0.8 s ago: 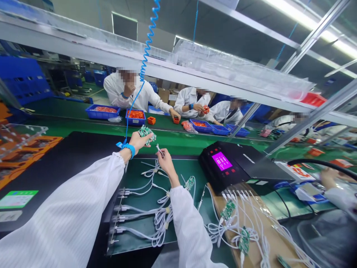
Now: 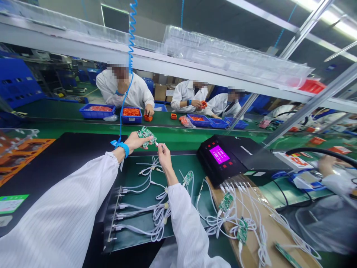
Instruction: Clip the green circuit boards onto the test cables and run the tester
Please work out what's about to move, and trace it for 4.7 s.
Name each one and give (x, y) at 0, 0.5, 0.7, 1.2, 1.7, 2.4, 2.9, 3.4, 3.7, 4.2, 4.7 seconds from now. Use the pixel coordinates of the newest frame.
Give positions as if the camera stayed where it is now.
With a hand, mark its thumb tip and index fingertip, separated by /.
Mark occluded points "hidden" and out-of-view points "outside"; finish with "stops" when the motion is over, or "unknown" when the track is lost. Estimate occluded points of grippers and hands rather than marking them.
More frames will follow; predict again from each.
bunch of green circuit boards: (147, 136) (147, 136) (148, 138) (148, 139) (148, 134) (154, 137) (157, 142) (158, 143) (158, 145) (160, 147) (158, 143)
white test cable: (158, 147) (158, 147) (160, 147) (158, 148) (160, 148) (161, 151) stops
left hand: (157, 138)/(152, 138) (159, 138)/(153, 138) (160, 141)/(153, 140) (160, 142)/(154, 142) (158, 136)/(152, 138) (157, 140)/(154, 139) (157, 146)/(156, 145) (157, 147)/(155, 148) (155, 148)/(155, 149) (157, 149)/(156, 151) (158, 146)/(155, 148)
right hand: (159, 143)/(155, 147) (159, 143)/(155, 147) (158, 144)/(155, 148) (159, 144)/(155, 148) (165, 145)/(161, 147) (161, 150)/(159, 151) (160, 151)/(157, 149) (161, 151)/(159, 150) stops

